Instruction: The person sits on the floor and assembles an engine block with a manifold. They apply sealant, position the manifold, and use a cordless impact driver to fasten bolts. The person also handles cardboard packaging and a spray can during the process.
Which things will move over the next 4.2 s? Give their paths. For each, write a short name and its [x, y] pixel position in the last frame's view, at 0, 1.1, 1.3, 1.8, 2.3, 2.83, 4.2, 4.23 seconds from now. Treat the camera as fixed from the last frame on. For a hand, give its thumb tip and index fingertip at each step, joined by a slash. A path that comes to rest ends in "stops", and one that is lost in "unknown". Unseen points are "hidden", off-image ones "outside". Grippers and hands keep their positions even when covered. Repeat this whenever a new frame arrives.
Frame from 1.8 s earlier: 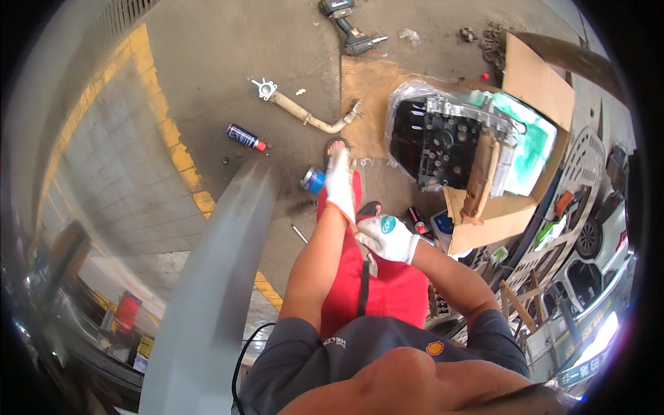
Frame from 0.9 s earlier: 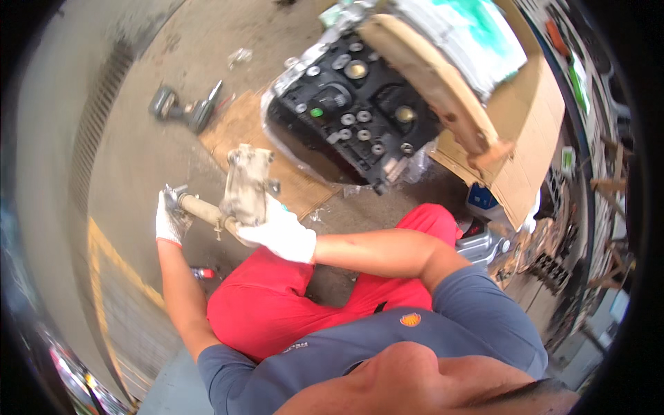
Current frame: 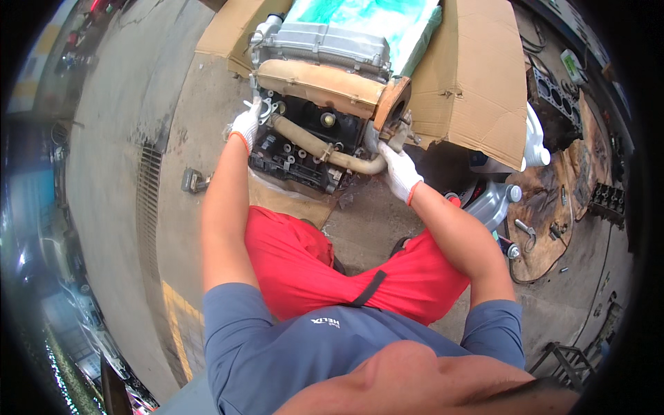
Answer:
beige metal coolant pipe with flanged ends: [324, 151] [304, 150] [300, 141] [307, 132] [287, 127] [313, 134] [329, 120] [327, 120]
left hand: [256, 99]/[261, 112] [241, 101]/[250, 108] [233, 95]/[243, 101] [234, 98]/[248, 100] [233, 102]/[242, 101] [240, 114]/[242, 104] [255, 100]/[253, 102] [254, 100]/[252, 103]
right hand: [379, 144]/[378, 142] [363, 131]/[360, 143] [365, 119]/[369, 126] [383, 102]/[375, 110] [379, 106]/[367, 119] [380, 118]/[371, 114] [387, 110]/[378, 107] [389, 110]/[378, 106]

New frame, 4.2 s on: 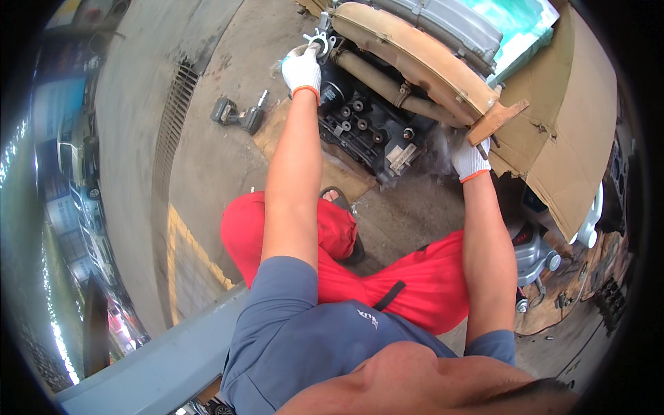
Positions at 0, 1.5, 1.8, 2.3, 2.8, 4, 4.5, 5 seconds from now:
beige metal coolant pipe with flanged ends: [396, 93] [400, 91] [392, 92] [354, 82] [361, 99] [391, 92] [406, 93] [408, 96]
left hand: [315, 44]/[311, 47] [314, 59]/[310, 45] [315, 62]/[303, 63] [313, 56]/[305, 66] [314, 51]/[318, 53] [329, 63]/[305, 40] [334, 64]/[312, 38] [333, 68]/[328, 32]
right hand: [469, 110]/[457, 100] [446, 124]/[448, 118] [441, 128]/[446, 115] [426, 96]/[422, 92] [450, 93]/[441, 98] [467, 117]/[456, 104] [467, 115]/[464, 107] [468, 119]/[464, 115]

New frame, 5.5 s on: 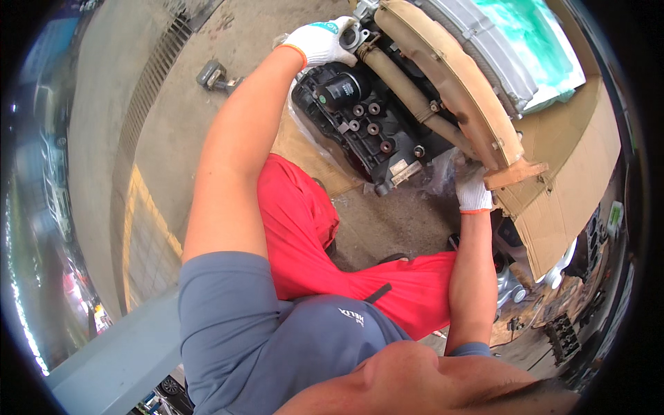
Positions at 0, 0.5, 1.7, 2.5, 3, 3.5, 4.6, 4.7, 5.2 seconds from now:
left hand: [355, 62]/[355, 24] [355, 56]/[355, 17] [374, 47]/[371, 33] [372, 43]/[370, 33] [364, 47]/[364, 35] [357, 57]/[350, 50] [274, 54]/[270, 45] [254, 93]/[250, 81] [287, 143]/[280, 130]
right hand: [485, 147]/[475, 140] [458, 148]/[463, 136] [451, 143]/[456, 132] [450, 145]/[460, 131] [447, 144]/[460, 130] [447, 140]/[459, 126] [459, 135]/[462, 123] [477, 137]/[472, 126] [490, 139]/[480, 133]

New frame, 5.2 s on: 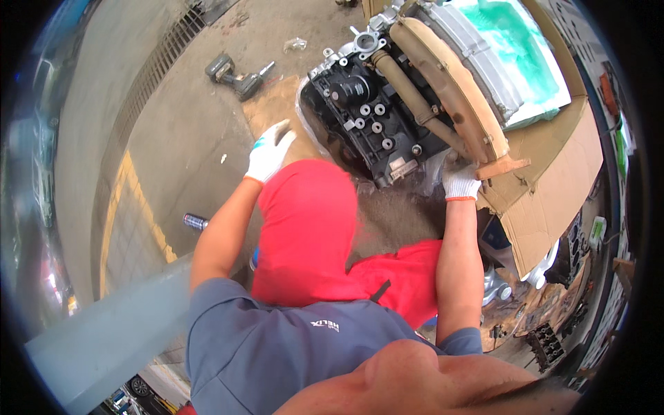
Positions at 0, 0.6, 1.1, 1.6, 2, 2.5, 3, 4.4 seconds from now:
beige metal coolant pipe with flanged ends: [424, 114] [449, 130] [457, 157] [443, 145] [420, 118] [410, 106] stops
black cordless impact driver: [237, 80] [237, 80] [236, 78] [240, 87] [231, 85] [279, 81] [291, 95] [313, 92]
left hand: [292, 137]/[286, 125] [239, 96]/[240, 86] [241, 83]/[245, 75] [247, 97]/[246, 91] [242, 69]/[241, 67] [298, 62]/[290, 60] [305, 80]/[302, 77] [320, 83]/[314, 84]
right hand: [479, 148]/[470, 143] [491, 166]/[484, 159] [496, 180]/[488, 172] [491, 169]/[481, 163] [479, 154]/[469, 148] [441, 146]/[453, 139] [441, 142]/[451, 134] [450, 141]/[452, 137]

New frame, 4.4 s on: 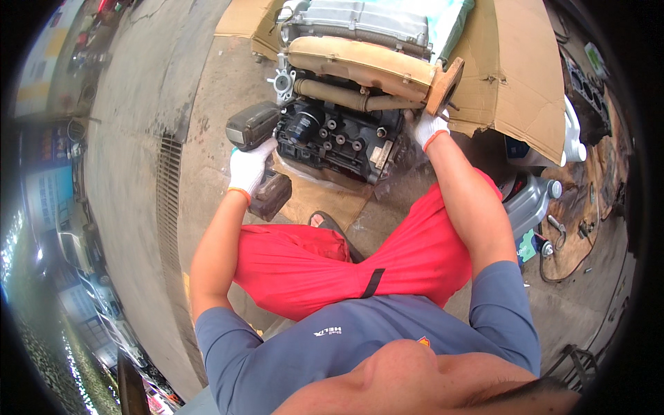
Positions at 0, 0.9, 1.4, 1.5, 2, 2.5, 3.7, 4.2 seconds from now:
black cordless impact driver: [261, 156] [260, 164] [266, 164] [267, 160] [269, 157] [268, 157] [277, 153] [274, 157]
left hand: [272, 142]/[271, 145] [269, 148]/[266, 148] [275, 144]/[272, 143] [279, 141]/[274, 139] [280, 139]/[275, 137] [276, 136]/[276, 140] [280, 131]/[282, 134] [274, 133]/[276, 135]
right hand: [412, 101]/[412, 95] [422, 96]/[414, 91] [400, 111]/[405, 97] [405, 107]/[411, 96] [403, 103]/[411, 95] [406, 98]/[409, 94] [404, 106]/[409, 94] [416, 95]/[412, 91]

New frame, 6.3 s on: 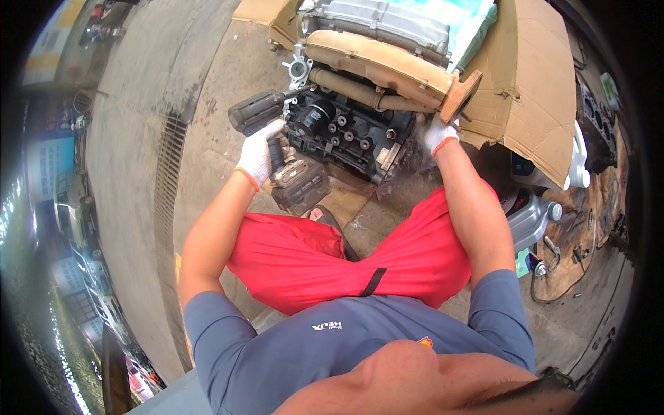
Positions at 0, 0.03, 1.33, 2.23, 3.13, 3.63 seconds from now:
black cordless impact driver: [274, 147] [273, 148] [278, 146] [220, 172] [255, 186] [276, 194]
left hand: [279, 122]/[284, 129] [278, 123]/[283, 130] [284, 120]/[288, 127] [228, 173]/[223, 169] [275, 189]/[269, 185] [253, 165]/[250, 159]
right hand: [419, 113]/[425, 102] [418, 112]/[424, 101] [420, 117]/[426, 102] [426, 99]/[420, 92] [396, 183]/[407, 178] [375, 219]/[382, 219]

